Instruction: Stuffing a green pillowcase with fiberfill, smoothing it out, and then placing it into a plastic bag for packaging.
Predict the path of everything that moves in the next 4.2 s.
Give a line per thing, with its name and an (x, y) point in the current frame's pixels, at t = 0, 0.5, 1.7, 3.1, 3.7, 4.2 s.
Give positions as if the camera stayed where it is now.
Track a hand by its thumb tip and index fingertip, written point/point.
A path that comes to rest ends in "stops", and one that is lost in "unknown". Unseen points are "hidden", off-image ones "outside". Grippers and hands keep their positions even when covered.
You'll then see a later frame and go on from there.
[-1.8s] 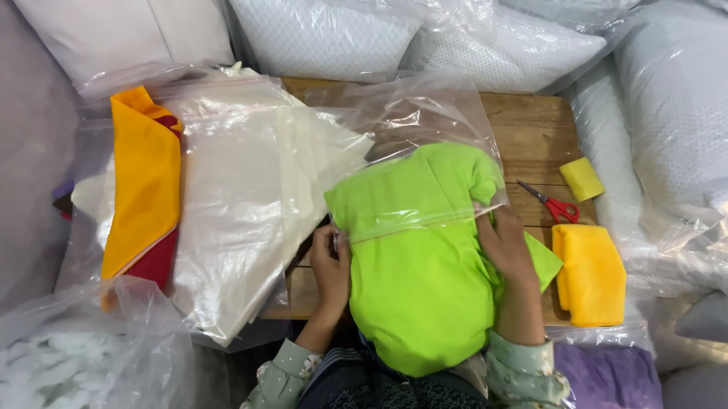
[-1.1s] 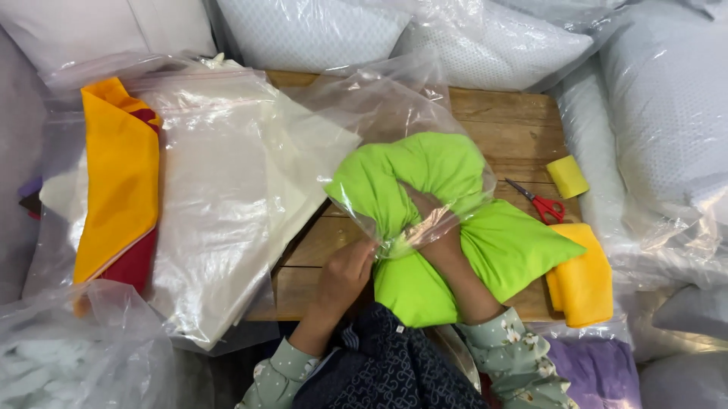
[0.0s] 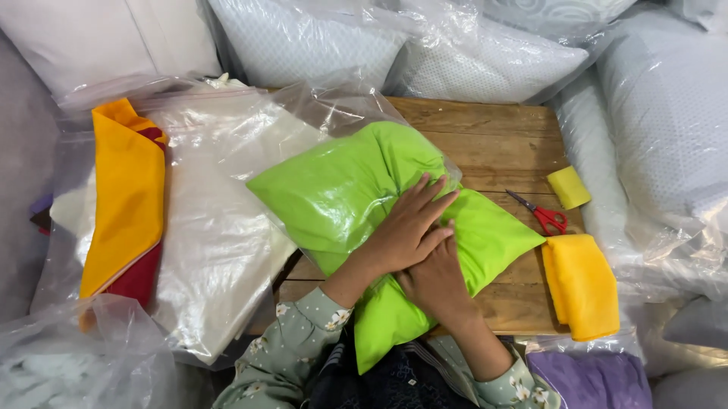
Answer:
lime green stuffed pillow: (389, 227) (363, 219) (434, 198) (408, 186) (398, 170) (401, 181)
clear plastic zip bag: (347, 170) (333, 166) (434, 172) (412, 191) (403, 198) (404, 200)
left hand: (453, 234)/(456, 191) (439, 190)/(440, 197) (381, 267)/(374, 216) (379, 284)/(314, 249) (363, 301)/(369, 287) (367, 317)/(387, 305)
right hand: (391, 265)/(407, 220) (390, 228)/(415, 185) (401, 232)/(421, 183) (396, 226)/(392, 198) (367, 230)/(393, 170) (436, 344)/(422, 325)

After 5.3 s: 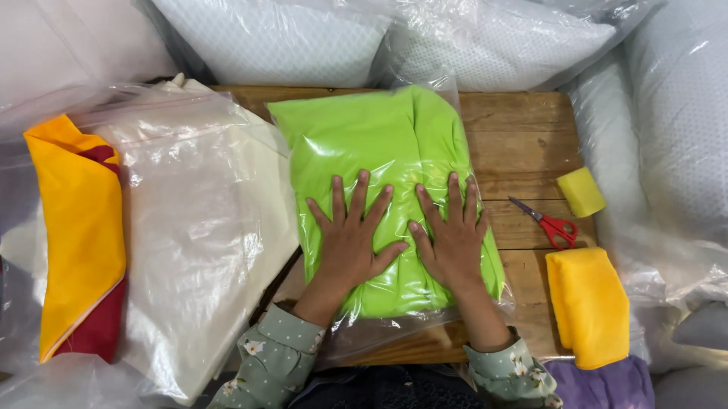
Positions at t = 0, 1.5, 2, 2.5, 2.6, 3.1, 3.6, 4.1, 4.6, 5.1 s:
lime green stuffed pillow: (387, 204) (387, 202) (384, 202) (384, 209) (384, 216) (390, 218) (389, 249) (487, 349) (411, 292) (395, 282)
clear plastic zip bag: (387, 214) (387, 217) (385, 213) (385, 223) (386, 232) (391, 232) (394, 247) (479, 357) (410, 274) (394, 268)
left hand: (406, 246)/(390, 188) (397, 144)/(386, 110) (398, 144)/(380, 120) (393, 175)/(388, 150) (396, 225)/(391, 193) (330, 343)/(351, 325) (351, 388)/(361, 368) outside (284, 140)/(292, 151) (402, 168)/(400, 132)
right hand: (413, 223)/(418, 188) (399, 145)/(396, 115) (397, 142)/(392, 120) (399, 159)/(399, 128) (408, 189)/(412, 146) (429, 302)/(431, 258) (484, 327)/(502, 303) (727, 303)/(713, 311) (547, 134)/(558, 115) (415, 152)/(419, 115)

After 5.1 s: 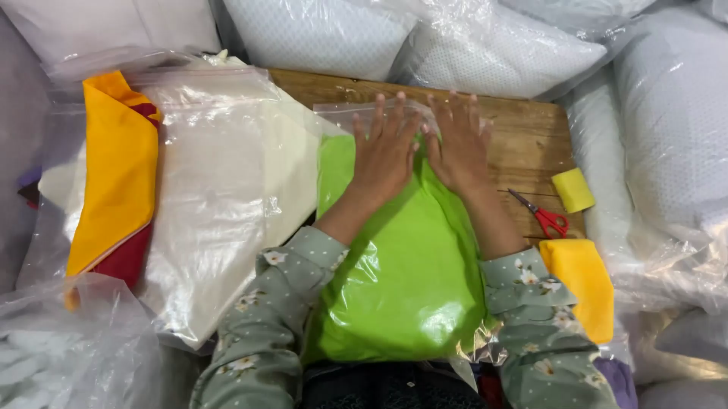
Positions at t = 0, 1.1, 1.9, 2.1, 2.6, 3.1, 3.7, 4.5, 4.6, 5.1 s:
lime green stuffed pillow: (398, 250) (400, 246) (396, 239) (396, 235) (394, 245) (394, 238) (391, 245) (393, 242) (391, 243) (391, 259)
left hand: (414, 144)/(414, 113) (406, 155)/(393, 137) (407, 213)/(392, 173) (407, 213)/(393, 172) (400, 237)/(395, 207) (407, 295)/(397, 246) (366, 283)/(348, 236) (389, 198)/(368, 160) (378, 189)/(356, 158) (364, 210)/(347, 170)
right hand: (427, 131)/(433, 98) (414, 145)/(415, 134) (414, 206)/(417, 179) (413, 207)/(417, 179) (419, 224)/(420, 193) (408, 273)/(410, 239) (444, 275)/(463, 242) (404, 199)/(405, 172) (411, 203)/(415, 174) (450, 241)/(465, 209)

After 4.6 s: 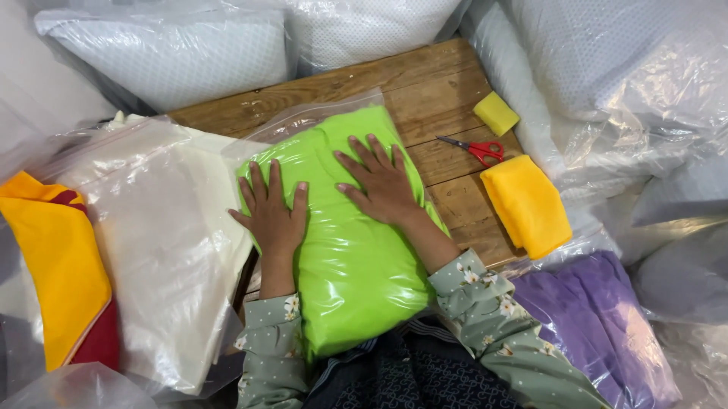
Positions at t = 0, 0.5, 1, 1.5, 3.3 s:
lime green stuffed pillow: (341, 227) (342, 242) (367, 257) (489, 227) (546, 321)
clear plastic zip bag: (339, 218) (341, 233) (366, 246) (484, 207) (543, 310)
left hand: (305, 184)/(277, 162) (296, 208)/(270, 177) (314, 233)/(277, 206) (434, 292)/(401, 220) (332, 186)/(345, 166)
right hand: (341, 184)/(337, 155) (388, 205)/(394, 170) (423, 237)/(416, 217) (569, 273)/(580, 250) unknown

